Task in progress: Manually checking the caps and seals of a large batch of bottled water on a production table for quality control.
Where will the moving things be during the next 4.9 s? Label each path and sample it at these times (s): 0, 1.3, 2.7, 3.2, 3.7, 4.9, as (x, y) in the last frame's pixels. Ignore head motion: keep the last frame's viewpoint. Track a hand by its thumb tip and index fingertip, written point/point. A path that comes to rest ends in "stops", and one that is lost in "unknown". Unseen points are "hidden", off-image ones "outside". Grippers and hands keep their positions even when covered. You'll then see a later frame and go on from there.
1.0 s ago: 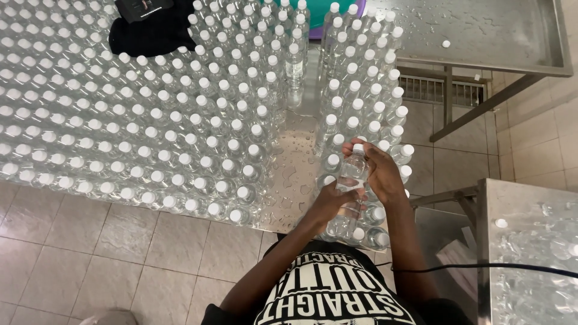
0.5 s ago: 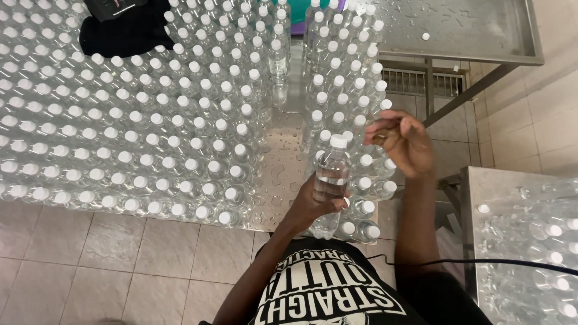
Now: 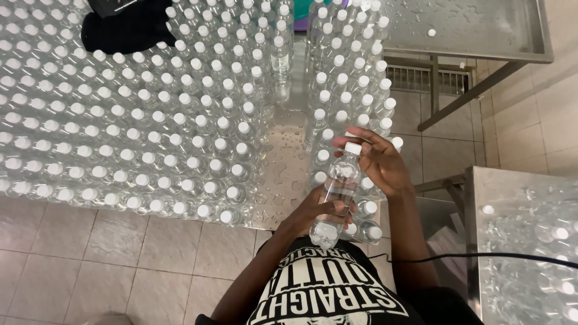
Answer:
clear water bottle with white cap: (338, 193) (338, 207) (342, 203) (334, 189) (317, 155) (280, 83)
left hand: (343, 203)/(351, 193) (344, 209)/(353, 207) (353, 217)/(344, 197) (334, 183)/(336, 164) (309, 181)/(298, 144) (286, 188)/(283, 161)
right hand: (362, 144)/(348, 125) (371, 159)/(354, 146) (373, 166)/(367, 160) (373, 156)/(369, 155) (330, 141)/(325, 128) (276, 70)/(279, 59)

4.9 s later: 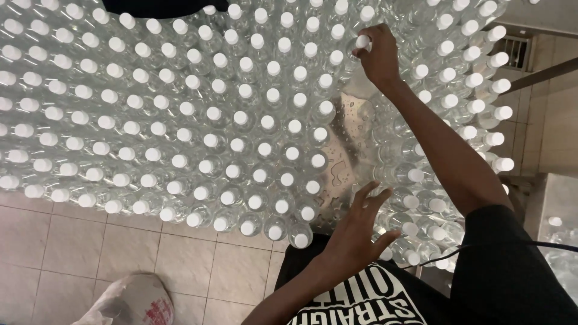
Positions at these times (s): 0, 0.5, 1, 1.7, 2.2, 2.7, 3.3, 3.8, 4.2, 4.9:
clear water bottle with white cap: (404, 88) (404, 88) (404, 88) (429, 128) (453, 197) (435, 206) (444, 210) (448, 230) (454, 236) (443, 226)
left hand: (400, 233)/(389, 191) (406, 237)/(399, 197) (393, 236)/(383, 198) (427, 223)/(398, 163) (468, 219)/(462, 196) (451, 221)/(436, 206) (470, 241)/(455, 212) (460, 265)/(460, 228) (456, 259)/(469, 240) (471, 257)/(470, 242)
right hand: (353, 49)/(360, 34) (352, 47)/(359, 29) (402, 66)/(426, 72) (457, 106)/(466, 98) (479, 144)/(461, 142) (477, 161)/(451, 153) (489, 164)/(468, 151) (482, 166)/(475, 144) (515, 195)/(488, 168) (488, 169)/(472, 151)

